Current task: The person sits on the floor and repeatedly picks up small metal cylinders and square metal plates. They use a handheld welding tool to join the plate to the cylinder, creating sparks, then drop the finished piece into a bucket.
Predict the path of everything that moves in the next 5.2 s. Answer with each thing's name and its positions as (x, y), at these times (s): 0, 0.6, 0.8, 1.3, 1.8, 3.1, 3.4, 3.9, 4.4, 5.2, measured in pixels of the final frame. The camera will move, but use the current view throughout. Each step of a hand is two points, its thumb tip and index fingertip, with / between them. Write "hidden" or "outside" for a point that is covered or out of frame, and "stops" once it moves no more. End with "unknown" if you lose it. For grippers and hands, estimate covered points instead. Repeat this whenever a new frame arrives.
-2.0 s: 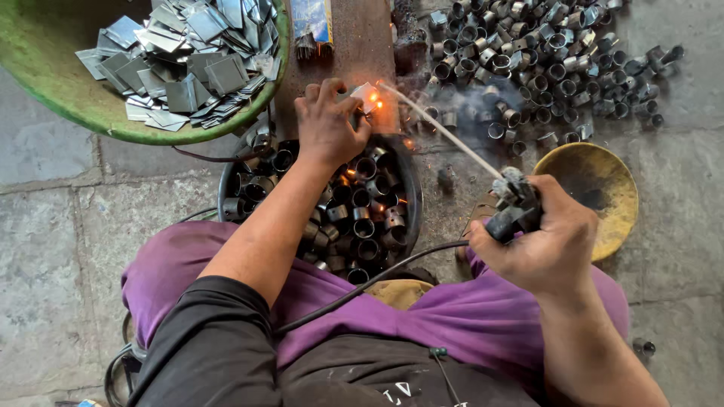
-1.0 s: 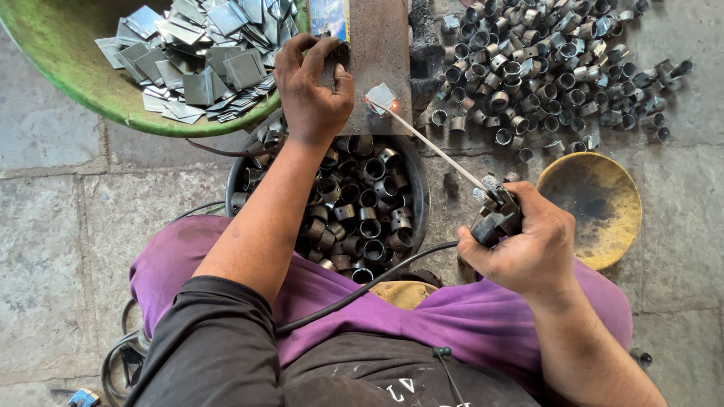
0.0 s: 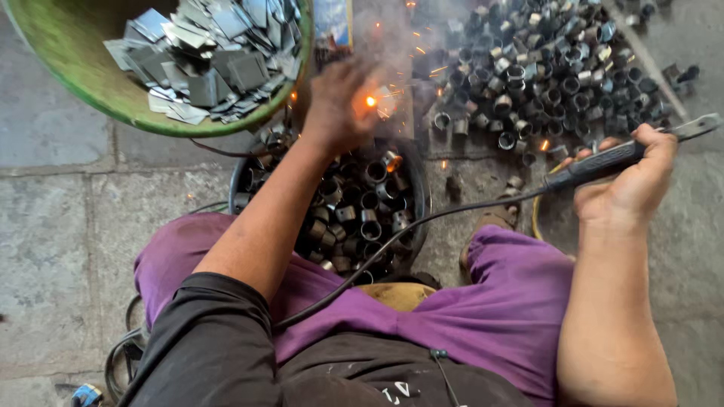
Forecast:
welding electrode holder with rod: (617, 158) (595, 148) (597, 151) (601, 150) (609, 149) (598, 145) (596, 152) (596, 153) (586, 156) (581, 161)
metal cylinder capped with square plate: (382, 103) (391, 119) (391, 113) (404, 108) hidden hidden hidden hidden hidden hidden
left hand: (374, 112)/(375, 60) (379, 135)/(400, 82) (389, 130)/(385, 66) (401, 126)/(405, 51) (417, 199)/(419, 176) (389, 147)/(377, 92) (389, 144)/(380, 97) (342, 109)/(343, 91) (262, 111)/(264, 84) (382, 139)/(380, 110)
right hand: (647, 130)/(634, 133) (608, 117)/(603, 121) (614, 120)/(610, 126) (620, 122)/(614, 126) (636, 122)/(624, 129) (614, 119)/(611, 119) (614, 122)/(609, 124) (612, 126)/(609, 127) (598, 127)/(602, 125) (536, 162)/(575, 158)

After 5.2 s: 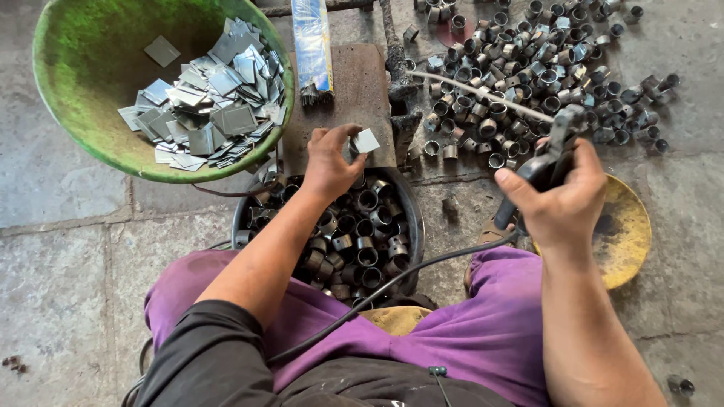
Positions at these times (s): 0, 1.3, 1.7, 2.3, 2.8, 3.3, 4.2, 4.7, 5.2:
welding electrode holder with rod: (547, 165) (497, 222) (492, 222) (488, 222) (486, 220) (500, 217) (471, 219) (483, 217) (470, 216)
left hand: (364, 157)/(361, 130) (364, 154)/(358, 143) (364, 154)/(360, 143) (365, 158)/(360, 144) (361, 152)/(356, 131) (345, 128)/(340, 103) (311, 102)/(315, 72) (315, 91)/(307, 71) (318, 95)/(310, 71)
right hand: (504, 169)/(543, 162) (461, 245)/(492, 200) (455, 242)/(488, 198) (454, 242)/(482, 201) (456, 243)/(488, 202) (458, 233)/(493, 195) (439, 239)/(465, 197) (447, 234)/(474, 197) (433, 237)/(463, 199)

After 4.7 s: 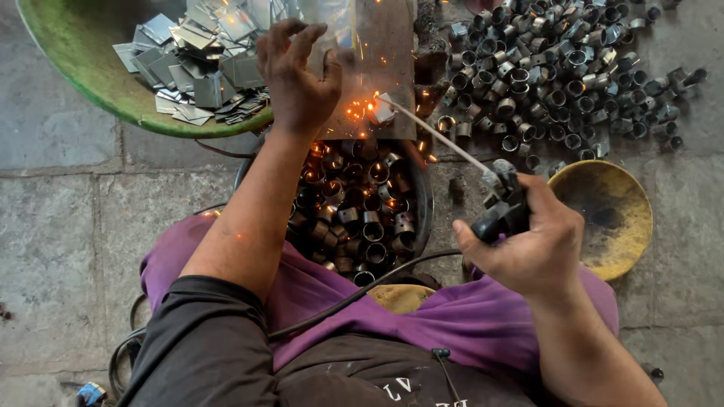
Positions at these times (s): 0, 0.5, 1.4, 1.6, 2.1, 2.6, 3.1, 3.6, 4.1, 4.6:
welding electrode holder with rod: (505, 206) (491, 204) (588, 178) (602, 176) (619, 180) (619, 178) (610, 175) (604, 179) (599, 176) (593, 177)
small metal cylinder: hidden hidden hidden hidden hidden hidden (393, 141) (380, 121) stops
left hand: (328, 55)/(321, 30) (331, 59)/(325, 31) (371, 132)/(389, 74) (374, 119)/(374, 56) (387, 216)/(407, 188) (345, 213)/(343, 205) (387, 148)/(382, 135) (379, 113)/(371, 100) (248, 100)/(254, 76) (279, 83)/(273, 61)
right hand: (464, 221)/(497, 185) (449, 223)/(486, 185) (604, 150)/(610, 146) (619, 151)/(628, 145) (644, 159)/(646, 150) (648, 151)/(634, 160) (635, 145)/(629, 144) (625, 149)/(627, 146) (616, 153)/(617, 153) (610, 151)/(613, 140)

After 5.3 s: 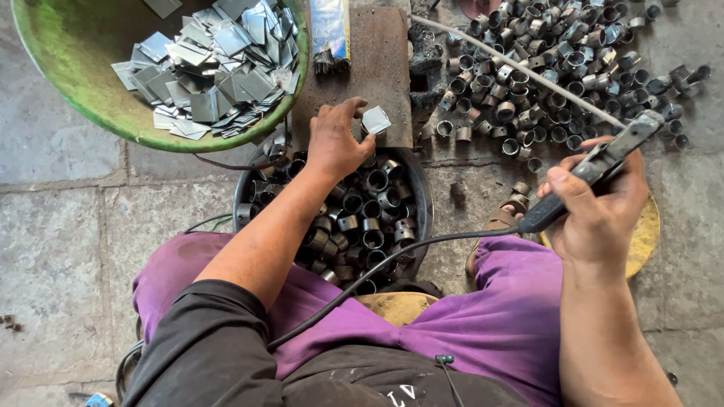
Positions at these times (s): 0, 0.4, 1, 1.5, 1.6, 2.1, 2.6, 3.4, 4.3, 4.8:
welding electrode holder with rod: (588, 173) (558, 205) (530, 225) (521, 224) (521, 224) (518, 221) (519, 214) (502, 216) (491, 213) (611, 180)
left hand: (371, 138)/(361, 103) (373, 138)/(370, 127) (372, 136)/(368, 129) (374, 143)/(369, 129) (373, 143)/(369, 130) (374, 142)/(369, 120) (367, 127)/(366, 103) (323, 80)/(327, 51) (313, 71)/(316, 38) (351, 115)/(361, 73)
right hand: (560, 172)/(586, 152) (510, 209)/(550, 194) (486, 237)/(518, 203) (479, 238)/(508, 203) (478, 237)/(507, 201) (478, 237)/(511, 203) (475, 224)/(511, 188) (461, 227)/(490, 194) (452, 224)/(480, 192) (632, 148)/(632, 146)

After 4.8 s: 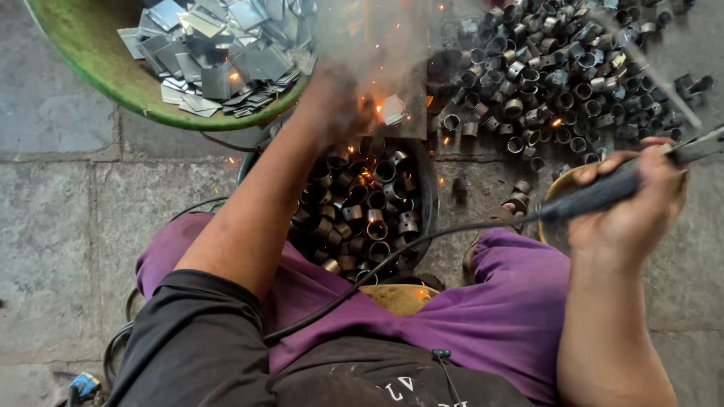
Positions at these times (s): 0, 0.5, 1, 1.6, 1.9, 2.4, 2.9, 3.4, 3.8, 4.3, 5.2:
welding electrode holder with rod: (620, 184) (611, 177) (619, 172) (613, 175) (616, 172) (606, 172) (600, 173) (598, 174) (576, 178) stops
small metal cylinder: (391, 114) (395, 121) (504, 86) hidden hidden hidden hidden hidden hidden hidden hidden
square metal plate: (393, 109) (396, 116) (507, 79) hidden hidden hidden hidden hidden hidden hidden hidden
small metal cylinder: hidden hidden hidden hidden (397, 164) (398, 122) (396, 114) (395, 109) (401, 111) stops
left hand: (359, 109)/(372, 67) (388, 144)/(409, 86) (432, 145)/(442, 107) (380, 179)/(376, 162) (394, 178)/(390, 159) (386, 121)/(384, 115) (385, 114)/(380, 104) (386, 136)/(393, 129) (290, 79)/(279, 49) (278, 92)/(271, 78) (382, 132)/(382, 100)
right hand: (643, 154)/(642, 152) (644, 147)/(630, 148) (658, 146)/(641, 143) (648, 143)/(635, 144) (653, 141)/(637, 142) (634, 141)/(625, 144) (629, 142)/(620, 145) (617, 142)/(613, 144) (575, 151)/(587, 147) (572, 152)/(581, 144) (553, 168)/(577, 150)

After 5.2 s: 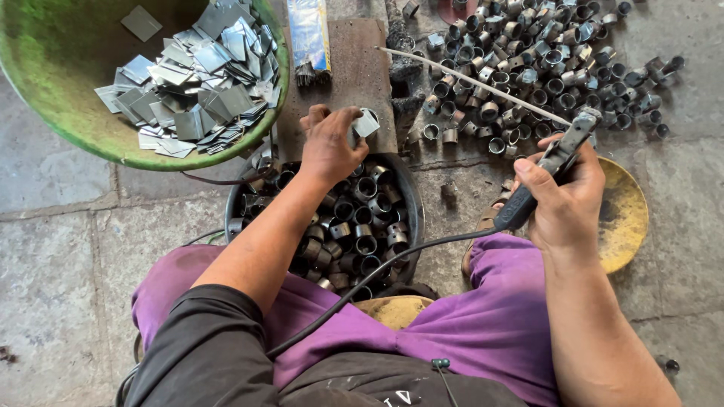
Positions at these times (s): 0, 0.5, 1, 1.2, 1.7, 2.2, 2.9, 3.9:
welding electrode holder with rod: (547, 172) (550, 173) (522, 200) (517, 203) (513, 206) (509, 207) (508, 208) (489, 205)
left hand: (362, 143)/(358, 112) (366, 143)/(354, 105) (364, 139)/(353, 105) (363, 138)/(352, 103) (366, 137)/(358, 125) (369, 140)/(360, 130) (367, 137)/(359, 128) (328, 102)/(328, 80)
right hand: (523, 164)/(545, 144) (511, 175)/(541, 165) (477, 210)/(510, 185) (474, 215)/(505, 187) (473, 220)/(501, 193) (468, 221)/(497, 188) (466, 222)/(499, 194) (449, 220)/(478, 182)

